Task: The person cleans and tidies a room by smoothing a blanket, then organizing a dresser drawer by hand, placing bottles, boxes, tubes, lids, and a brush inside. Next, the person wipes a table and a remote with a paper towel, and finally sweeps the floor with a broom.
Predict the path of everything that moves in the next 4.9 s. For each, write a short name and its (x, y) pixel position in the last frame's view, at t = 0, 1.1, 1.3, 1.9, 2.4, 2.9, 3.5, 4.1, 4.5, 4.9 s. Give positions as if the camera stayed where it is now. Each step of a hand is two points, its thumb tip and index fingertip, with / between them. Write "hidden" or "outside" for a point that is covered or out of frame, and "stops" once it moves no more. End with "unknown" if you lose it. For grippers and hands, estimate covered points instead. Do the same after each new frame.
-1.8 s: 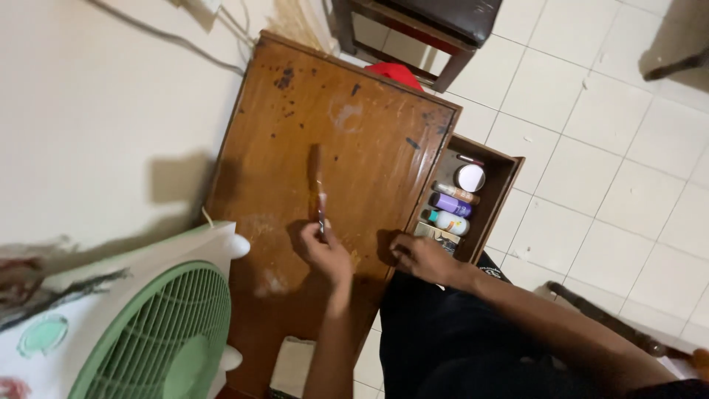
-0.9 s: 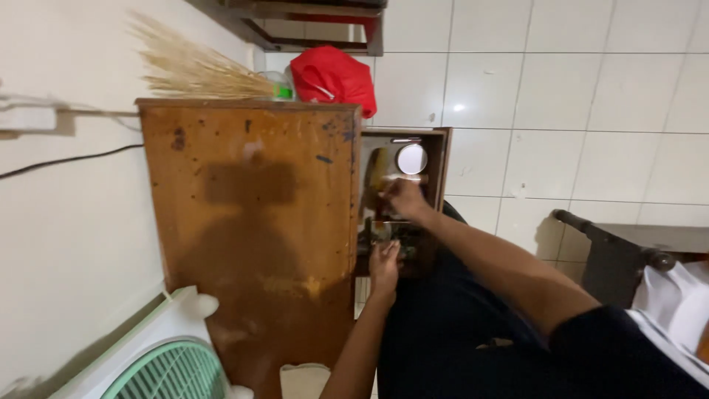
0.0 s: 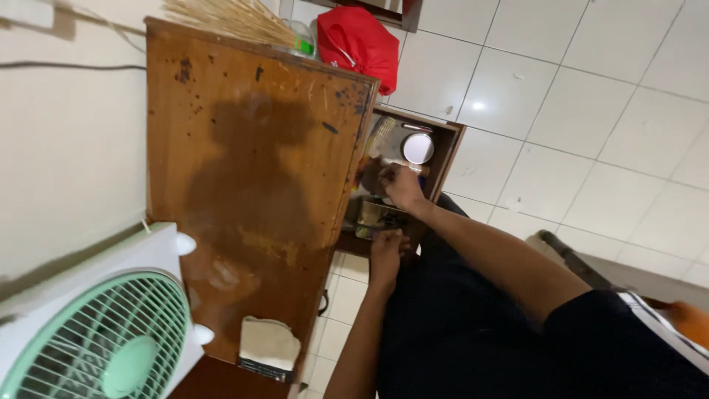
wooden drawer: (399, 183) (399, 183) (399, 183) (399, 183) (395, 198) (391, 198) (345, 186) hidden hidden hidden
left hand: (400, 233)/(404, 237) (386, 293)/(392, 289) (396, 307)/(403, 300) (390, 277)/(419, 257) (376, 280)/(400, 247) (369, 297)/(399, 265) (306, 281)/(334, 244) (383, 292)/(390, 288) (378, 328)/(379, 322) (336, 361)/(332, 355)
right hand: (385, 181)/(384, 177) (439, 227)/(438, 223) (444, 253)/(443, 249) (447, 199)/(441, 194) (434, 166)/(433, 172) (429, 165)/(426, 168) (347, 132)/(352, 143) (416, 160)/(414, 166) (371, 210)/(381, 213) (291, 372)/(282, 356)

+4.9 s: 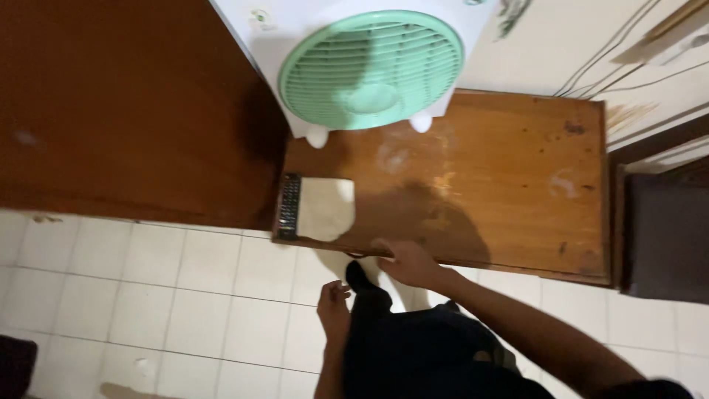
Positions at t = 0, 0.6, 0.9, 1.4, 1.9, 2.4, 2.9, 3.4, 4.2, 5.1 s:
folded white paper towel: (327, 207) (355, 217) (474, 232) (476, 237) (578, 207) (517, 183) (520, 150) (586, 129) (572, 134) (577, 156)
left hand: (339, 290)/(340, 283) (320, 258)/(322, 255) (366, 236)/(368, 236) (416, 246)/(413, 246) (454, 231)/(446, 231) (505, 180)/(492, 157) (492, 177)/(474, 152) stops
right hand: (377, 259)/(377, 243) (341, 247)/(343, 215) (441, 247)/(459, 223) (443, 250)/(461, 224) (546, 202)/(563, 185) (515, 208)/(508, 182) (502, 150)/(514, 133) (557, 124)/(574, 110) (539, 130)/(561, 113) (553, 151)/(576, 133)

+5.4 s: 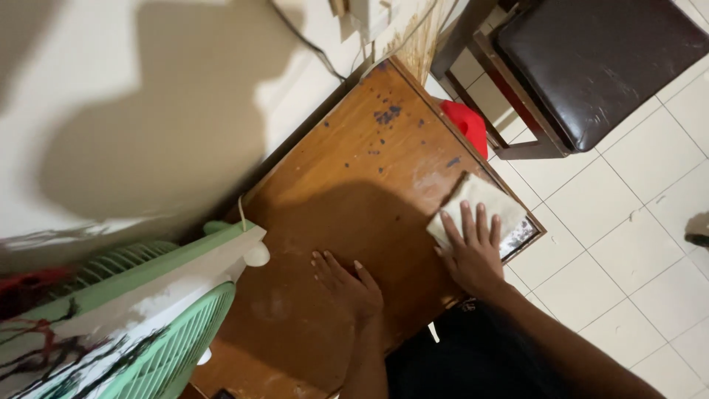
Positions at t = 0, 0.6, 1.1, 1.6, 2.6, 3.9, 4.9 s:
folded white paper towel: (476, 216) (471, 168) (434, 301) (463, 284) (355, 352) (308, 229) (337, 333)
left hand: (356, 261)/(325, 251) (364, 263)/(330, 252) (374, 265)/(328, 256) (363, 313)/(337, 282) (374, 387)/(338, 362) (381, 390)/(343, 385) (375, 384)/(341, 375)
right hand: (437, 246)/(444, 209) (442, 201)/(449, 168) (412, 335)/(418, 299) (416, 313)/(440, 280) (373, 394)/(350, 370) (320, 257)/(291, 247) (345, 336)/(319, 331)

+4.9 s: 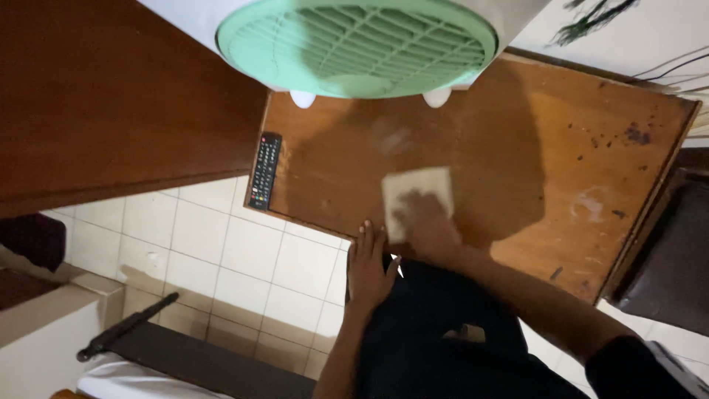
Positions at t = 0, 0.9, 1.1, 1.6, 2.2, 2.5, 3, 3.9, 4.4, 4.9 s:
folded white paper towel: (418, 202) (412, 205) (502, 158) (319, 211) (306, 193) (371, 158) (265, 194) (387, 124) (373, 151) (375, 200)
black remote control: (265, 171) (265, 171) (265, 171) (265, 171) (263, 174) (261, 176) (244, 195) (271, 195) (295, 190) (333, 187)
left hand: (398, 258)/(380, 227) (369, 267)/(355, 247) (350, 259)/(340, 238) (270, 209)/(254, 185) (263, 205)/(236, 177) (254, 208)/(238, 180) (243, 229)/(238, 210) (267, 227)/(261, 200) (298, 224)/(293, 200) (329, 217)/(329, 185)
right hand: (418, 210)/(409, 187) (427, 219)/(417, 194) (468, 172)/(484, 145) (318, 241)/(304, 215) (290, 219)/(292, 187) (344, 188)/(347, 157) (261, 224)/(248, 202) (354, 144)/(370, 115) (356, 181)/(354, 149) (369, 229)/(361, 201)

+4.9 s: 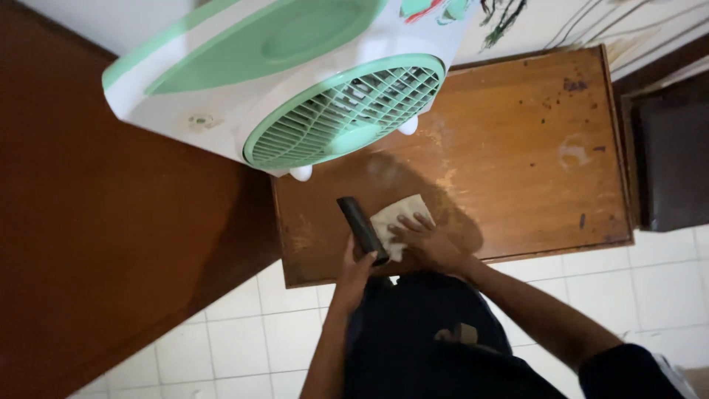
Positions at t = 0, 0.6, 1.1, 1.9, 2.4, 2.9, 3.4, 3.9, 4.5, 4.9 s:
folded white paper towel: (402, 225) (370, 228) (374, 240) (382, 207) (397, 181) (390, 222) (400, 182) (394, 187) (355, 236) (363, 247)
black remote control: (362, 229) (366, 196) (353, 209) (399, 240) (408, 233) (370, 186) (394, 220) (399, 232) (312, 239) (294, 235)
left hand: (374, 253)/(360, 228) (364, 236)/(378, 227) (355, 250)/(366, 230) (430, 255)/(386, 226) (400, 249)/(414, 241) (374, 226)/(384, 213) (390, 215)/(396, 198) (380, 224)/(408, 227) (309, 247)/(320, 243) (294, 245)/(291, 242)
right hand: (409, 252)/(391, 231) (377, 263)/(356, 236) (386, 272)/(363, 245) (388, 202)/(378, 188) (406, 176)/(395, 171) (418, 229)/(396, 220) (414, 212)/(398, 184) (403, 197)/(391, 176) (371, 208)/(355, 215) (374, 235)/(374, 234)

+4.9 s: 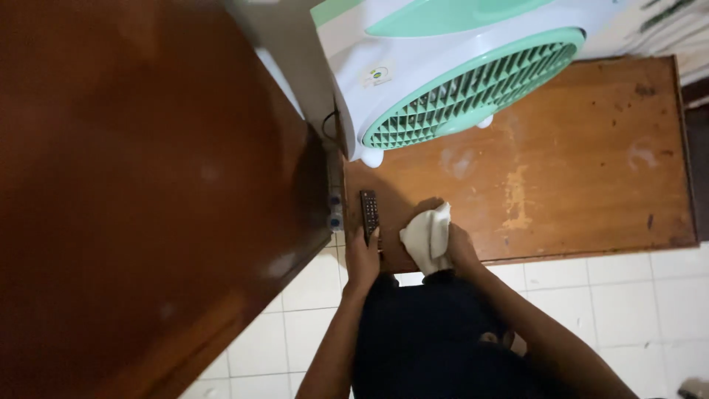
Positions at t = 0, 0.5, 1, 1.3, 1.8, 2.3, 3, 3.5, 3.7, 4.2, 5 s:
folded white paper towel: (428, 237) (426, 241) (427, 241) (428, 242) (423, 256) (412, 235) (410, 245) (409, 223) (407, 224) (415, 230) hidden
left hand: (378, 228)/(369, 226) (376, 237)/(360, 227) (366, 240)/(353, 236) (364, 241)/(352, 237) (417, 247)/(418, 233) (390, 223)/(384, 220) (395, 227)/(386, 225) (404, 246)/(404, 219) (403, 256)/(404, 222) (408, 254)/(406, 221) (571, 362)/(572, 351)
right hand: (443, 225)/(438, 226) (450, 233)/(438, 228) (441, 238)/(446, 236) (445, 244)/(445, 239) (440, 260)/(430, 245) (429, 227)/(433, 214) (428, 230)/(434, 218) (429, 245)/(430, 222) (422, 249)/(420, 226) (449, 275)/(457, 259) outside

